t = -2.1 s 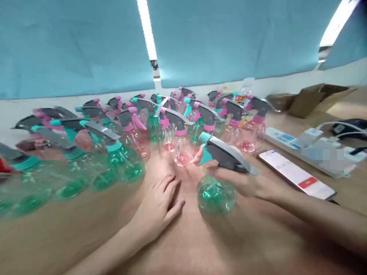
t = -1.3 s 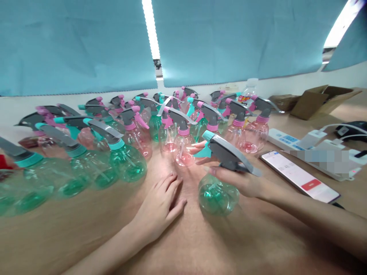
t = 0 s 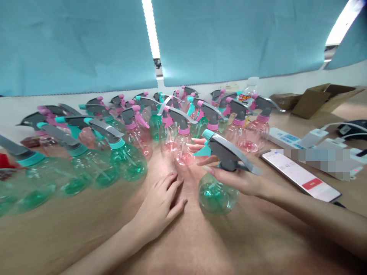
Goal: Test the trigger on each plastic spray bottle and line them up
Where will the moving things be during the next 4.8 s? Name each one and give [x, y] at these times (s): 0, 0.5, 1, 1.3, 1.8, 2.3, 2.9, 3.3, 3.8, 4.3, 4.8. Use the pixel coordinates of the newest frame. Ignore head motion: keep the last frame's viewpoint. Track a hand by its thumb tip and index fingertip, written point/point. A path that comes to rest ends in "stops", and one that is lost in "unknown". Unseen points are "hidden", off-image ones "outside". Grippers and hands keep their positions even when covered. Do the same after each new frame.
right hand: [207, 170]/[190, 146] [206, 168]/[190, 144] [206, 168]/[195, 143] [205, 167]/[193, 144] [212, 169]/[212, 167] [219, 172]/[227, 171] [214, 167]/[192, 158] [210, 167]/[189, 161] [209, 167]/[190, 153] [208, 169]/[197, 163] [210, 170]/[190, 154]

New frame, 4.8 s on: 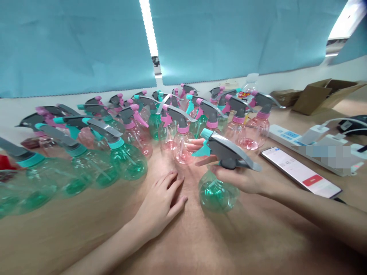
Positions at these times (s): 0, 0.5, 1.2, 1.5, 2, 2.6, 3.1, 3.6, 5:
right hand: [210, 168]/[189, 152] [216, 167]/[213, 164] [205, 170]/[191, 146] [202, 175]/[188, 149] [205, 176]/[187, 147] [206, 171]/[187, 147] [208, 173]/[188, 151] [212, 174]/[189, 152] [199, 180]/[192, 144]

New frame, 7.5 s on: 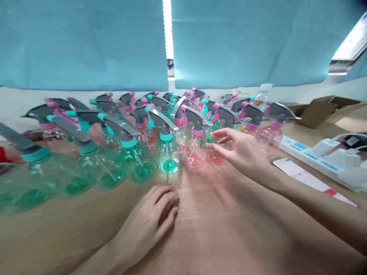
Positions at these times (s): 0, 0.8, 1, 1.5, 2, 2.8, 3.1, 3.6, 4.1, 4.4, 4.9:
pink spray bottle with pink and grey trigger: [197, 143] [203, 152] [214, 174] [222, 224] [218, 214] [224, 191] [225, 189] [223, 186] stops
left hand: [173, 207]/[181, 197] [191, 183]/[191, 167] [210, 195]/[197, 164] [234, 257]/[219, 197] [192, 236]/[189, 198] [182, 219]/[182, 194] stops
right hand: [212, 145]/[210, 138] [197, 152]/[206, 147] [212, 177]/[209, 161] [215, 251]/[206, 204] [197, 196]/[195, 184] [204, 171]/[204, 163] [205, 171]/[219, 175] [204, 172]/[194, 144] [210, 174]/[195, 149] [210, 177]/[194, 150] [206, 178]/[215, 184]

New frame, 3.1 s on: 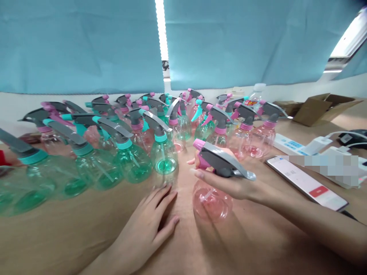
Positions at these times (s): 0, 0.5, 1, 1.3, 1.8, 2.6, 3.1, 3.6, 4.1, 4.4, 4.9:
right hand: [195, 172]/[208, 176] [194, 173]/[184, 146] [201, 174]/[186, 151] [201, 177]/[184, 152] [197, 179]/[205, 184] [207, 177]/[192, 170] [207, 177]/[200, 172] [198, 177]/[191, 169] [198, 176]/[197, 177] [198, 176]/[193, 173] [199, 176]/[195, 172]

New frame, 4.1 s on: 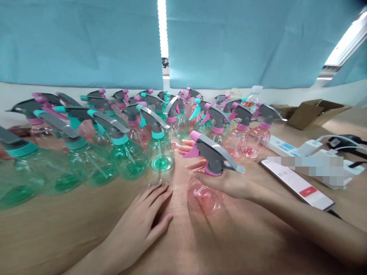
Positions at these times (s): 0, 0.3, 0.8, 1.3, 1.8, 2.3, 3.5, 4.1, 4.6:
right hand: [194, 174]/[193, 175] [194, 174]/[189, 170] [194, 174]/[191, 169] [200, 172]/[187, 160] [204, 172]/[200, 168] [202, 172]/[184, 152] [199, 169]/[194, 168] [199, 171]/[196, 168] [205, 172]/[186, 155]

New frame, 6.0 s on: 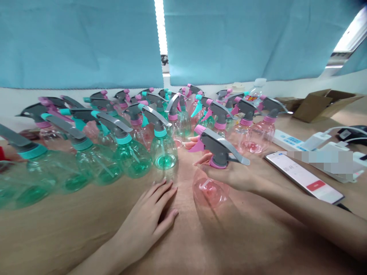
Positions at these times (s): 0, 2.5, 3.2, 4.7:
pink spray bottle with pink and grey trigger: [213, 176] [214, 178] [191, 144] [192, 138]
left hand: [176, 210]/[178, 189] [176, 210]/[178, 190] [176, 209]/[178, 189] [215, 183]/[217, 173]
right hand: [204, 166]/[198, 165] [202, 179]/[205, 162] [184, 144]/[192, 133] [213, 137]/[220, 129]

